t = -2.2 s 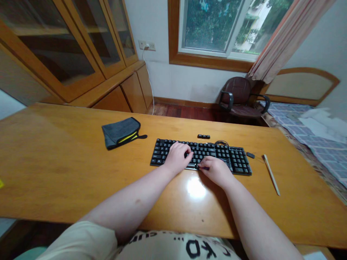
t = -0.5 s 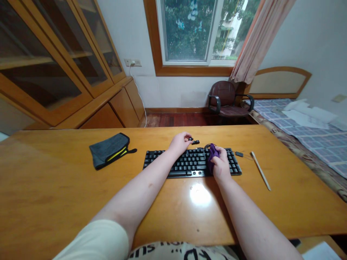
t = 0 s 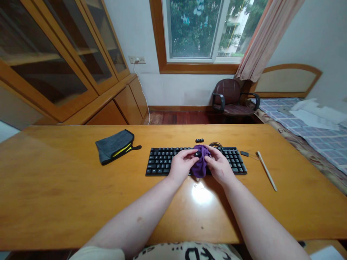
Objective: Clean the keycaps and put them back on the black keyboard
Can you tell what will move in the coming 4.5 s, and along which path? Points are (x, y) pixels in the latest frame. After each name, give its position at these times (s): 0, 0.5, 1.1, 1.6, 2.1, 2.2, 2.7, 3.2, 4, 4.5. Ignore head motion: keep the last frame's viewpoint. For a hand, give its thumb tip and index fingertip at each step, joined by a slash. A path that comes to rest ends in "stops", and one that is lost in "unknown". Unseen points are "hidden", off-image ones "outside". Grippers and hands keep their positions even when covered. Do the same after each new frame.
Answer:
purple cloth: (201, 161) (202, 171) (202, 171) (199, 164) (204, 169) (206, 165) (204, 170) (209, 168) hidden hidden
black keycap: (197, 154) (199, 158) (201, 156) (197, 153) (201, 159) (203, 158) (198, 161) (208, 157) (198, 170) (198, 171)
left hand: (199, 159)/(197, 151) (201, 164)/(198, 158) (200, 160)/(202, 152) (198, 157)/(197, 149) (202, 162)/(197, 149) (203, 162)/(197, 149) (203, 166)/(201, 150) (199, 160)/(196, 152) (190, 155)/(193, 150) (190, 153)/(194, 152)
right hand: (205, 157)/(204, 146) (202, 161)/(199, 156) (205, 157)/(204, 155) (204, 158)/(203, 154) (204, 157)/(202, 158) (212, 152)/(207, 151) (207, 153)/(206, 156) (211, 155)/(208, 152) (201, 171)/(199, 169) (201, 173)/(199, 172)

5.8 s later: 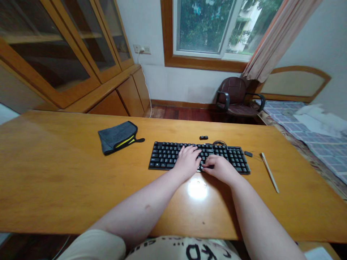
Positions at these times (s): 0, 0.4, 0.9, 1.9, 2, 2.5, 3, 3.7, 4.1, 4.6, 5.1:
purple cloth: hidden hidden hidden (220, 157) (220, 156) (208, 158) (207, 163) (204, 163) (209, 158) stops
black keycap: (202, 137) (202, 137) (202, 137) (202, 135) (202, 140) (200, 153) (200, 157) (199, 158) (203, 156) (202, 154) (199, 152)
left hand: (200, 159)/(202, 151) (202, 164)/(205, 147) (202, 165)/(208, 149) (202, 138)/(201, 134) (203, 144)/(202, 138) (201, 158)/(197, 151) (202, 160)/(201, 156) (199, 161)/(200, 148) (200, 160)/(197, 144) (199, 158)/(203, 152) (198, 155)/(197, 148)
right hand: (203, 169)/(202, 169) (204, 166)/(204, 166) (205, 166)/(206, 163) (225, 155)/(226, 153) (223, 156)/(225, 152) (207, 157)/(204, 148) (205, 159)/(202, 156) (202, 159)/(202, 156) (209, 153)/(208, 150) (208, 153)/(207, 149) (212, 155)/(211, 152)

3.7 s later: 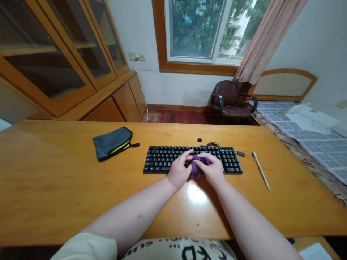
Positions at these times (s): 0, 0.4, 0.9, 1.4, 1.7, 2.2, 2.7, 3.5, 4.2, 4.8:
purple cloth: (197, 165) (201, 159) (201, 161) (202, 161) (216, 161) (214, 169) (213, 162) (210, 166) stops
black keycap: (192, 160) (196, 158) (195, 156) (192, 154) (190, 157) (204, 155) (202, 166) (201, 170) (201, 170) hidden
left hand: (193, 163)/(193, 150) (193, 162)/(190, 147) (193, 160)/(196, 155) (191, 157)/(190, 150) (193, 159)/(190, 157) (194, 161)/(194, 156) (200, 177)/(202, 157) (199, 174)/(201, 162) (199, 174)/(201, 163) (202, 176)/(202, 173)
right hand: (195, 161)/(195, 158) (201, 155)/(201, 152) (201, 155)/(200, 151) (205, 156)/(203, 154) (208, 159)/(204, 155) (206, 155)/(203, 154) (203, 167)/(203, 164) (204, 170)/(202, 169) (204, 171)/(203, 170) (204, 172)/(206, 166)

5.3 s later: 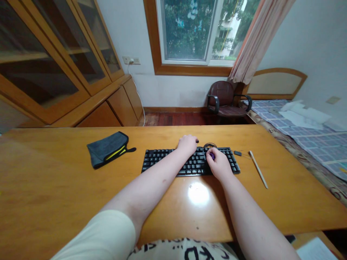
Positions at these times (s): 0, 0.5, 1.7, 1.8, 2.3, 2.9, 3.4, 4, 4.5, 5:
purple cloth: (212, 155) (209, 153) (198, 164) (198, 164) (201, 161) (203, 160) (203, 161) (203, 157) (209, 159) (208, 159)
black keycap: (197, 141) hidden (199, 155) (199, 155) (197, 153) (200, 156) (200, 155) (196, 156) (195, 153) (200, 156)
left hand: (196, 143)/(197, 142) (197, 142)/(199, 141) (197, 159)/(197, 150) (198, 158)/(198, 151) (196, 157)/(196, 151) (198, 162)/(198, 149) (199, 163)/(200, 151) (197, 159)/(197, 156) (194, 153)/(191, 151) (197, 155)/(198, 153)
right hand: (208, 154)/(207, 157) (208, 158)/(207, 152) (199, 160)/(199, 155) (199, 160)/(199, 156) (204, 154)/(202, 151) (204, 152)/(204, 151) (204, 152)/(204, 151) (198, 159)/(199, 153) (211, 156)/(209, 157) (201, 159)/(200, 155)

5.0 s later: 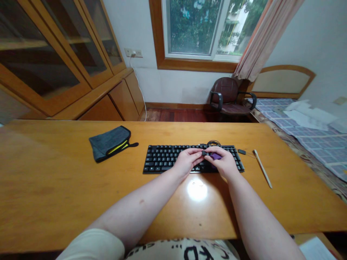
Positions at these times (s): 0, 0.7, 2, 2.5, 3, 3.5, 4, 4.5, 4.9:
gray and yellow cloth: (110, 143) (110, 143) (110, 143) (110, 143) (114, 142) (125, 176) (179, 141) (176, 126) (201, 136)
purple cloth: (215, 156) (216, 164) (212, 166) (236, 164) (254, 162) (271, 194) stops
black keycap: (204, 153) (210, 167) hidden hidden hidden hidden hidden hidden hidden
right hand: (205, 156)/(205, 152) (213, 169)/(210, 166) (211, 168)/(209, 167) (260, 151)/(253, 146) (255, 157)/(258, 159) (200, 181)/(198, 169) (182, 151)/(180, 134) (179, 134)/(178, 130) (205, 143)/(203, 139)

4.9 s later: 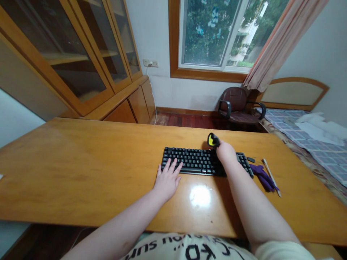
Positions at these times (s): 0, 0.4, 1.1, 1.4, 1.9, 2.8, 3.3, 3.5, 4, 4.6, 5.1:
black keyboard: (206, 162) (206, 162) (206, 162) (206, 162) (207, 162) (196, 140) stops
gray and yellow cloth: (214, 142) (240, 158) (189, 172) (219, 170) (241, 170) (223, 145) (197, 171) (198, 174) (192, 178) (193, 177) (196, 178)
right hand: (217, 149)/(214, 145) (244, 166)/(240, 156) (189, 168)/(186, 164) (227, 165)/(223, 161) (249, 165)/(246, 164) (228, 140)/(226, 141) (203, 165)/(200, 161) (212, 162)/(207, 159) (216, 167)/(217, 166) (219, 168)/(219, 170) (218, 167)/(218, 163)

